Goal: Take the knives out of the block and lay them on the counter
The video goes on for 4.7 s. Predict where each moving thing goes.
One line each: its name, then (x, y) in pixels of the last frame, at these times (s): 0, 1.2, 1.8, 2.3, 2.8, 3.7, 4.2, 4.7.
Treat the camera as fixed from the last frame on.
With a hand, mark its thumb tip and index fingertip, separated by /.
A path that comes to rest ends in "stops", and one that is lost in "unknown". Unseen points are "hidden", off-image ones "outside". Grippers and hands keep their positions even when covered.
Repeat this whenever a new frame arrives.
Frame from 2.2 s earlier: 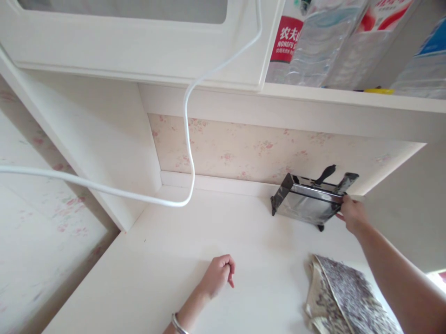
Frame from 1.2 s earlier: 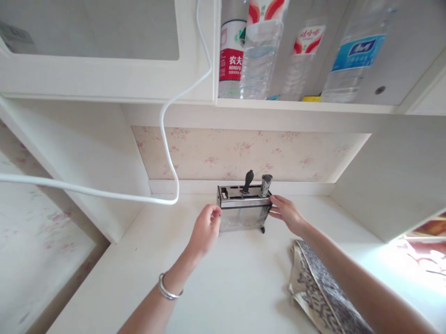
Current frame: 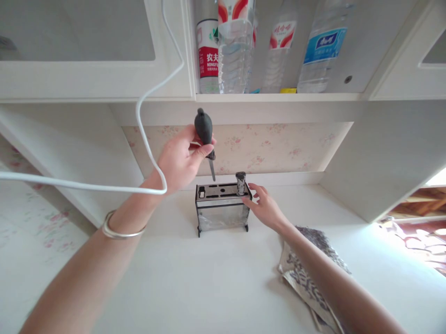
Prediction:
black-handled sharpening steel: (209, 150) (144, 274) (130, 282) (131, 286) (133, 282) (125, 283) (123, 281) (124, 274)
cleaver with mottled handle: (240, 186) (244, 160) (196, 193) (155, 259) (159, 267) (159, 271) stops
left hand: (215, 147)/(213, 141) (139, 300)/(156, 288) (118, 313)/(141, 298) (111, 329)/(139, 303) (110, 326)/(139, 302) (113, 313)/(127, 306) (112, 307)/(125, 307) (109, 302)/(119, 299)
right hand: (245, 198)/(247, 185) (245, 150)/(246, 139) (206, 210)/(195, 193) (162, 288)/(153, 294) (163, 294)/(155, 298) (163, 301)/(159, 302) (164, 314)/(153, 301) (163, 315)/(150, 300)

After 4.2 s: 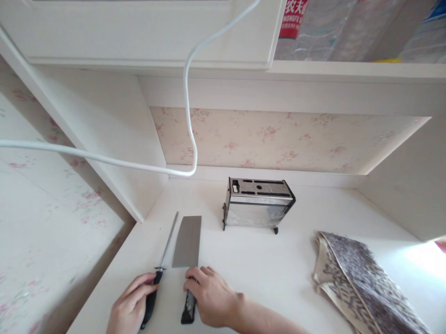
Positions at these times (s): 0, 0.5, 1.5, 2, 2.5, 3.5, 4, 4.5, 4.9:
metal knife block with black frame: (257, 203) (257, 203) (248, 197) (205, 181) (207, 179) (203, 173) stops
gray patterned cloth: (362, 284) (362, 284) (362, 284) (362, 284) (362, 284) (362, 284) (358, 270) (343, 266) (237, 269)
right hand: (196, 305)/(185, 291) (195, 307)/(182, 290) (277, 202)/(274, 190) (222, 183)/(223, 173) (221, 184)/(223, 172) (223, 186)/(227, 172) (341, 281)/(336, 263) (328, 290)/(322, 267) (215, 295)/(219, 270)

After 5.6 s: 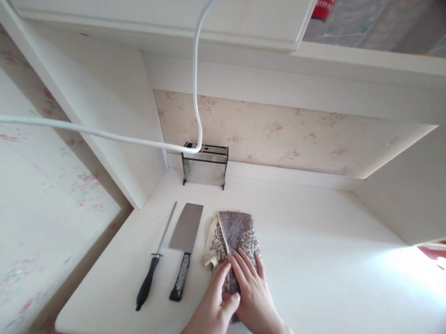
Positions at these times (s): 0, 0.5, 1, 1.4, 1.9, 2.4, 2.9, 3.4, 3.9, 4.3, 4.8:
gray patterned cloth: (233, 260) (242, 259) (247, 259) (242, 256) (235, 260) (228, 257) (225, 255) (223, 253) (231, 254) stops
left hand: (231, 295)/(231, 263) (227, 280)/(228, 262) (223, 277)/(224, 270) (218, 273)/(222, 261) (207, 262)/(210, 258) (183, 268)/(182, 259) (182, 278)/(185, 263) (182, 273)/(184, 259) (224, 275)/(221, 278) (269, 263)/(253, 272) (264, 261)/(249, 270)
right hand: (229, 293)/(226, 258) (233, 277)/(231, 262) (235, 280)/(234, 253) (232, 299)/(224, 272) (222, 318)/(212, 277) (211, 311)/(205, 273) (209, 310)/(203, 271) (207, 309)/(201, 269) (260, 251)/(256, 257) (255, 252)/(262, 268) (252, 253)/(261, 269)

